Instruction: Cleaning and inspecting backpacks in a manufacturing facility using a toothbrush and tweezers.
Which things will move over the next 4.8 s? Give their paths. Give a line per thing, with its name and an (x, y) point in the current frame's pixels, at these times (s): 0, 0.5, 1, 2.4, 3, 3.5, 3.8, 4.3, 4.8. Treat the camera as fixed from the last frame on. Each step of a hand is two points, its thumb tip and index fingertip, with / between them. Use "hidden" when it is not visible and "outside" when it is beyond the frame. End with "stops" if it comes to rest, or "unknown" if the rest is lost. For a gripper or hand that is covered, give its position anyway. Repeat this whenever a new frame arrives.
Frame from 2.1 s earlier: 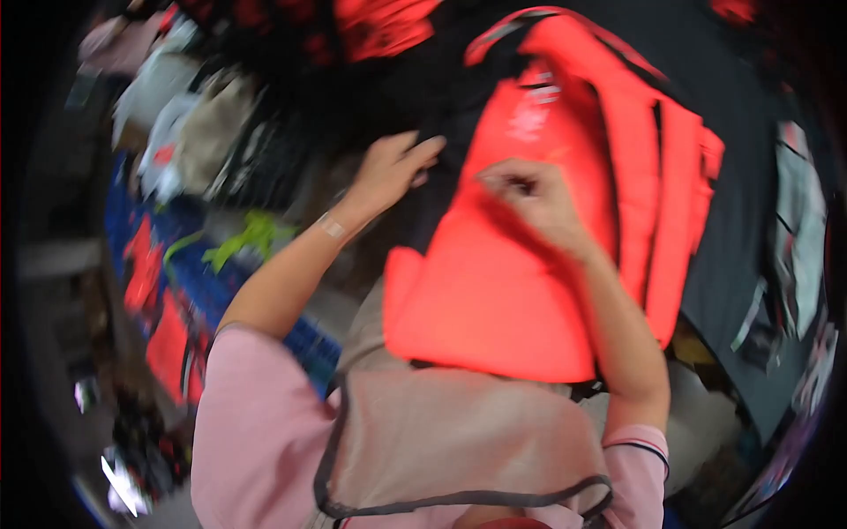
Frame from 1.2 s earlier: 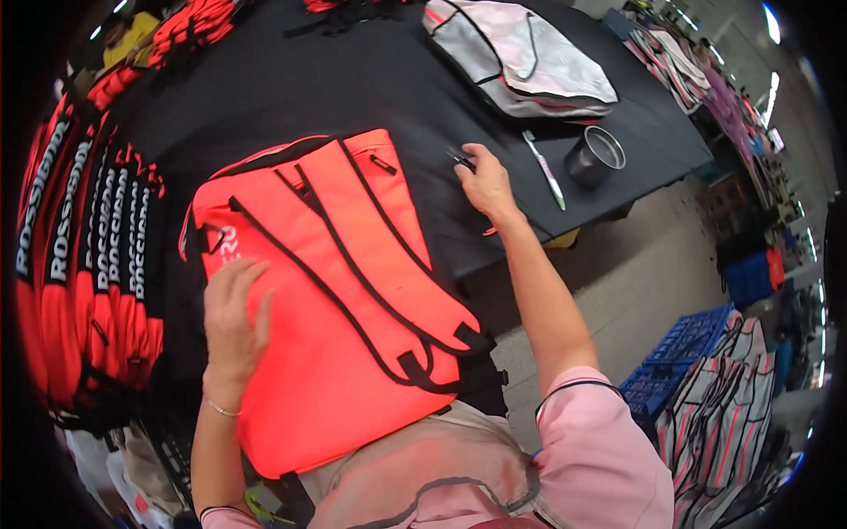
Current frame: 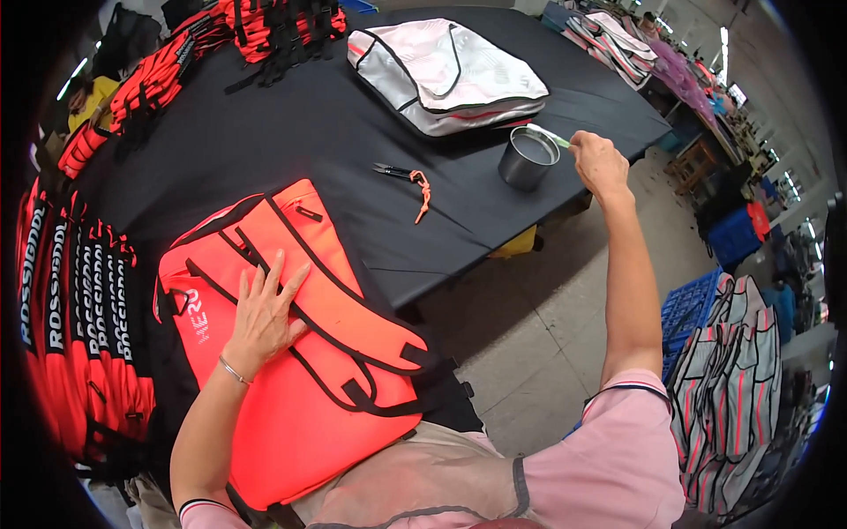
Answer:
neon red backpack: (291, 337) (282, 348) (286, 348) (297, 361) (298, 356) (297, 359) (295, 357) stops
green and white toothbrush: (553, 136) (564, 141) (563, 158) (221, 262) (239, 253) (238, 221) (258, 238) (232, 226) (179, 301)
left hand: (298, 323)/(304, 262) (226, 308)/(245, 277) (249, 343)/(254, 325) (308, 325)/(275, 285) (309, 324)/(275, 283) (307, 325)/(274, 285) (309, 324)/(275, 286) (241, 330)/(203, 301) (256, 354)/(221, 324)
right hand: (575, 143)/(577, 140) (585, 156)/(586, 156) (581, 178)/(583, 175) (261, 234)/(266, 229) (290, 217)/(294, 209) (295, 190)/(297, 183) (308, 203)/(311, 197) (291, 202)/(291, 200) (213, 264)/(217, 259)

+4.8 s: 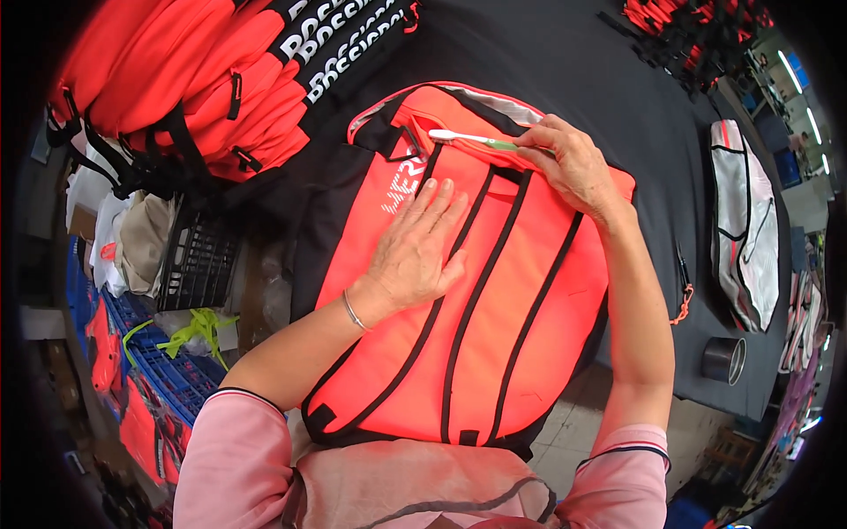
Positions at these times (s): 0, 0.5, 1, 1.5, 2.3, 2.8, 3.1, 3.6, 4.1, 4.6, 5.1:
neon red backpack: (463, 271) (466, 272) (466, 270) (466, 268) (466, 275) (474, 290) (463, 283) (456, 285) (454, 280) (451, 278) (470, 284)
green and white toothbrush: (476, 140) (506, 154) (538, 172) (536, 160) (491, 147) (636, 276) (674, 322) (661, 271) (457, 172) (506, 177) (608, 192)
left hand: (459, 255)/(460, 194) (458, 254)/(463, 195) (459, 254)/(462, 196) (454, 254)/(464, 196) (455, 254)/(461, 195) (439, 244)/(460, 200) (431, 251)/(461, 213) (418, 308)/(452, 274) (426, 305)/(459, 267) (429, 300)/(459, 262) (431, 300)/(459, 266)
right hand: (526, 148)/(527, 145) (548, 165)/(554, 157) (584, 179)/(589, 172) (584, 169)/(586, 164) (548, 155)/(552, 148) (642, 305)/(643, 297) (667, 356)/(664, 349) (661, 308)/(661, 298) (508, 186)/(514, 180) (555, 187)/(558, 179) (643, 223)/(643, 217)

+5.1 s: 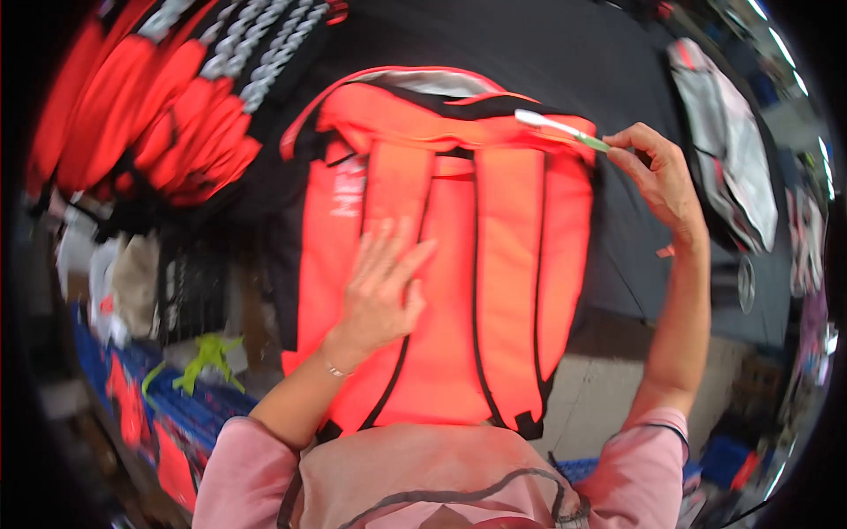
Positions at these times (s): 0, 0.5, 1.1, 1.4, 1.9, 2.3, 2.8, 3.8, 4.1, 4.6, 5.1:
neon red backpack: (443, 258) (441, 263) (441, 283) (519, 92) (600, 55) (541, 95) (443, 250) (455, 265) (457, 266) (465, 261) (475, 253)
green and white toothbrush: (566, 130) (706, 264) (701, 284) stops
left hand: (407, 282)/(427, 241) (282, 216)/(264, 180) (231, 215)/(240, 184) (92, 96)/(123, 103) unknown
right hand: (616, 156)/(615, 150) (707, 283)/(714, 276) (642, 227)/(641, 231) unknown

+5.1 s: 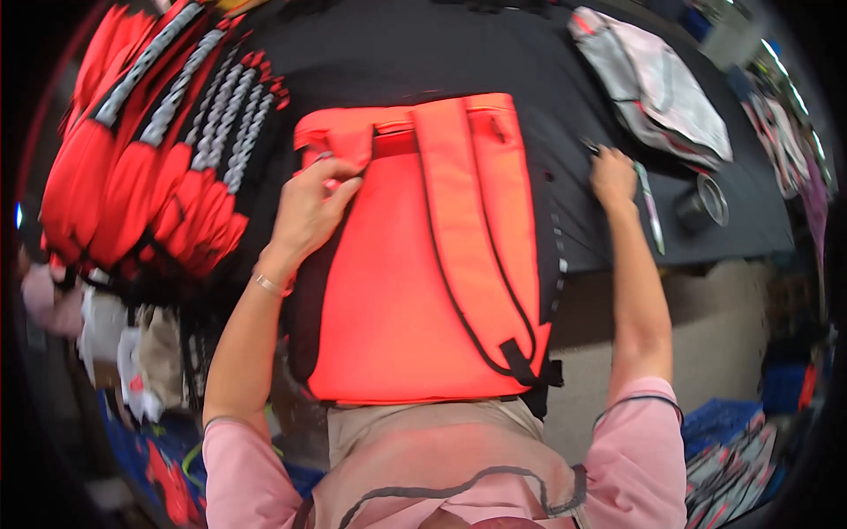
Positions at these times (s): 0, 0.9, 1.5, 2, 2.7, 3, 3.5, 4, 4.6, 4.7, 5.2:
neon red backpack: (423, 251) (399, 264) (390, 260) (389, 262) (388, 262) (387, 268) (386, 277) (390, 270) (381, 274) (383, 278) (403, 268)
thread snips with orange cord: (594, 149) (378, 165) (370, 178) (367, 182) (368, 180) (416, 160) (421, 174) (398, 175) (404, 154) (399, 155) (396, 159)
left hand: (357, 184)/(354, 172) (339, 187)/(357, 177) (332, 192)/(351, 181) (334, 193)/(351, 183) (334, 196)/(353, 185) (339, 214)/(351, 201) (320, 284)/(346, 258) (349, 310)/(328, 252) (427, 340)/(416, 269) (437, 333)/(424, 264) (389, 214)/(378, 191)
right hand: (598, 156)/(602, 150) (390, 179)/(386, 153) (383, 187)/(375, 165) (381, 190)/(373, 169) (380, 185)/(377, 170) (397, 166)/(403, 150) (404, 188)/(406, 191) (365, 185)/(378, 185) (385, 174)/(391, 182) (378, 179)/(390, 182) (391, 186)/(400, 174)

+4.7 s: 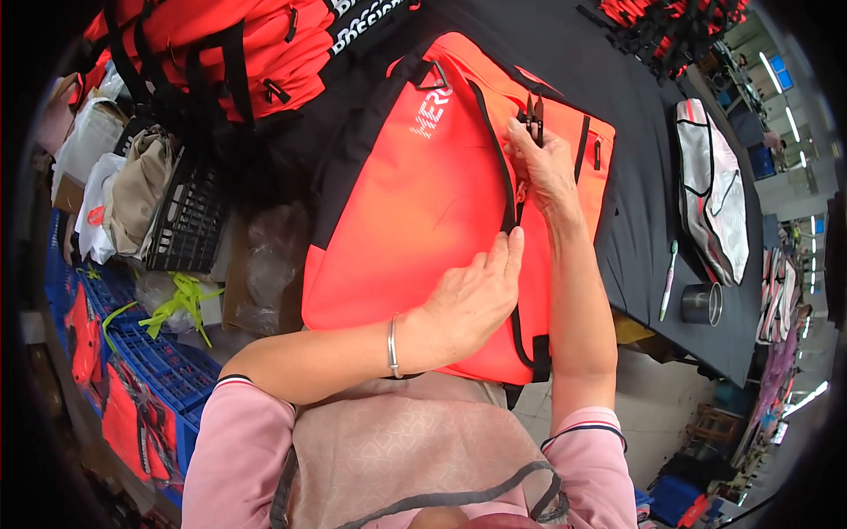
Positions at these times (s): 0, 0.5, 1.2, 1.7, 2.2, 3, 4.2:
neon red backpack: (457, 218) (467, 218) (458, 231) (458, 225) (486, 227) (496, 219) (486, 223)
thread snips with orange cord: (535, 122) (525, 123) (531, 120) (567, 154) (635, 256) (671, 188) (546, 364)
left hand: (481, 295)/(511, 227) (481, 164)/(479, 138) (320, 322)/(322, 313) (375, 311)/(366, 305) (513, 175)/(557, 170) (609, 117)/(570, 139) (451, 245)/(461, 240)
right hand: (502, 128)/(506, 137) (505, 141)/(517, 137) (508, 137)/(516, 136) (549, 149)/(551, 146) (615, 240)/(604, 246) (709, 173)/(697, 157) (548, 344)/(554, 345)

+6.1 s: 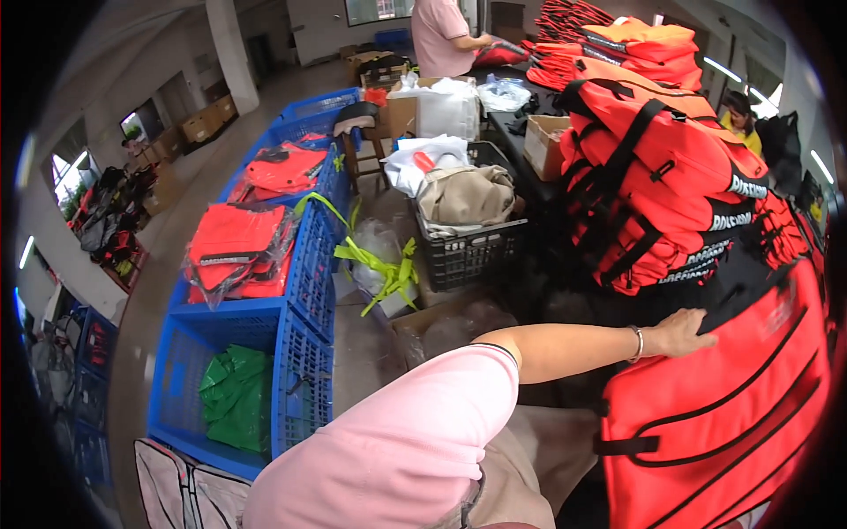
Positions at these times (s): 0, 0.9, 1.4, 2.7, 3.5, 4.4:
neon red backpack: (715, 403) (761, 432) (778, 106) (698, 171) stops
thread snips with orange cord: hidden hidden hidden (748, 462) hidden (673, 506)
left hand: (709, 342)/(698, 320) (760, 291)/(762, 291) outside (493, 138)/(494, 134) (473, 384)/(476, 386) (672, 453)/(703, 456)

